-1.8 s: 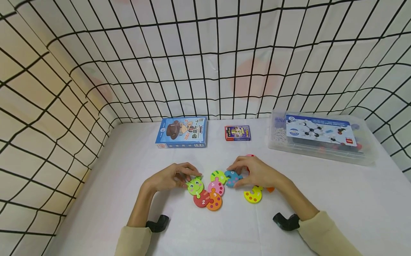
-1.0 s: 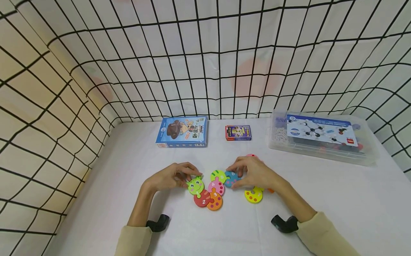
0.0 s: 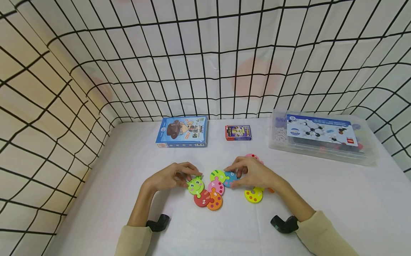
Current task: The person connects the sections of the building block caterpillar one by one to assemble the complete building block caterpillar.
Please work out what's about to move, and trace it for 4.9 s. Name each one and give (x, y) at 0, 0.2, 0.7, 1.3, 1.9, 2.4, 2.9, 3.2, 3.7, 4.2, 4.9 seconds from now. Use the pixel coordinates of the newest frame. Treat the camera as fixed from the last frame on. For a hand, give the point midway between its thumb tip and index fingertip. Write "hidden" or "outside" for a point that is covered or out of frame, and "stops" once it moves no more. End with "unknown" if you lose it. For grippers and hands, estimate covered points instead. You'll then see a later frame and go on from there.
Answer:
yellow caterpillar block: (254, 196) (254, 196) (254, 196) (254, 196) (254, 196) (254, 196) (254, 196) (254, 196) (254, 195) (246, 194) (243, 194)
right hand: (230, 178) (230, 178) (230, 178) (230, 173) (250, 161) (256, 159) (254, 166) (256, 180) (259, 190) (252, 183) (249, 189)

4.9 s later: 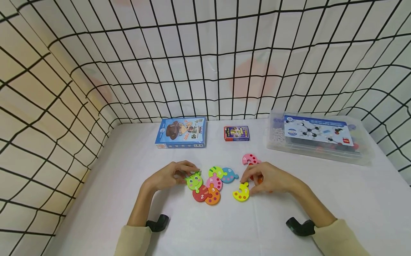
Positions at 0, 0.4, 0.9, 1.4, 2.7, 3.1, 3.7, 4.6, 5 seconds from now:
yellow caterpillar block: (241, 193) (240, 195) (238, 195) (238, 194) (241, 177) stops
right hand: (247, 188) (244, 191) (241, 193) (239, 193) (242, 176) (239, 177) stops

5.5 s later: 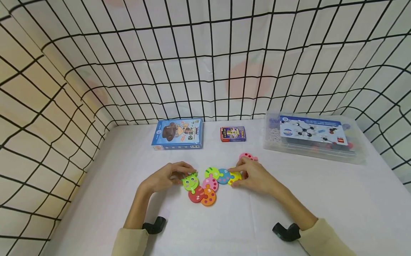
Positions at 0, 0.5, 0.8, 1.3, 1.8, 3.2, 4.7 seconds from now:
right hand: (232, 177) (230, 175) (229, 175) (238, 163) (254, 157) (253, 177) (247, 179)

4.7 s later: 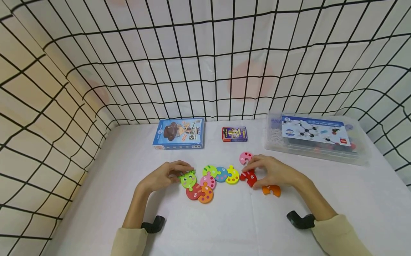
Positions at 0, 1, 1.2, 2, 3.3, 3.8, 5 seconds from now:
yellow caterpillar block: (233, 176) (233, 176) (233, 176) (233, 176) (234, 180) (234, 184) (234, 187)
red striped caterpillar block: (249, 177) (234, 164) (234, 164) (234, 165) (235, 168) (235, 172) (236, 175)
right hand: (249, 179) (234, 165) (234, 165) (233, 166) (235, 170) (236, 174) (251, 161)

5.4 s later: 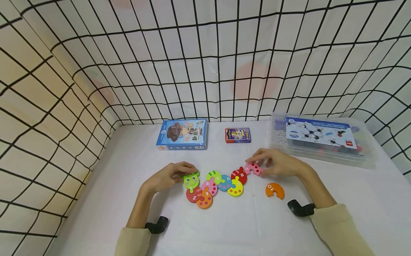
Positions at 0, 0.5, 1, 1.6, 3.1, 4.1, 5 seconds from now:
pink dotted caterpillar block: (253, 169) (254, 169) (254, 169) (250, 165) (242, 166) (242, 167) (242, 169)
right hand: (254, 168) (254, 171) (254, 171) (249, 166) (241, 167) (241, 169) (242, 172)

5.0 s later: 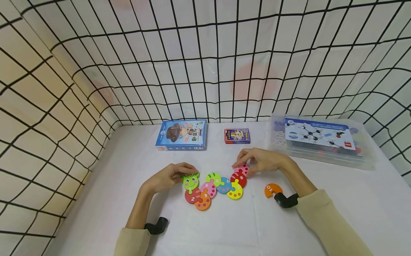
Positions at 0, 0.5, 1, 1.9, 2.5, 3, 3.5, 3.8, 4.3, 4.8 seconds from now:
orange caterpillar tail block: (274, 190) (274, 190) (274, 190) (275, 192) (274, 191) (271, 185) (269, 182) (265, 179) (257, 173) (255, 173)
right hand: (241, 172) (241, 171) (260, 175) (276, 195) (273, 193) (270, 186) (268, 183) (263, 179) (257, 173) (254, 172)

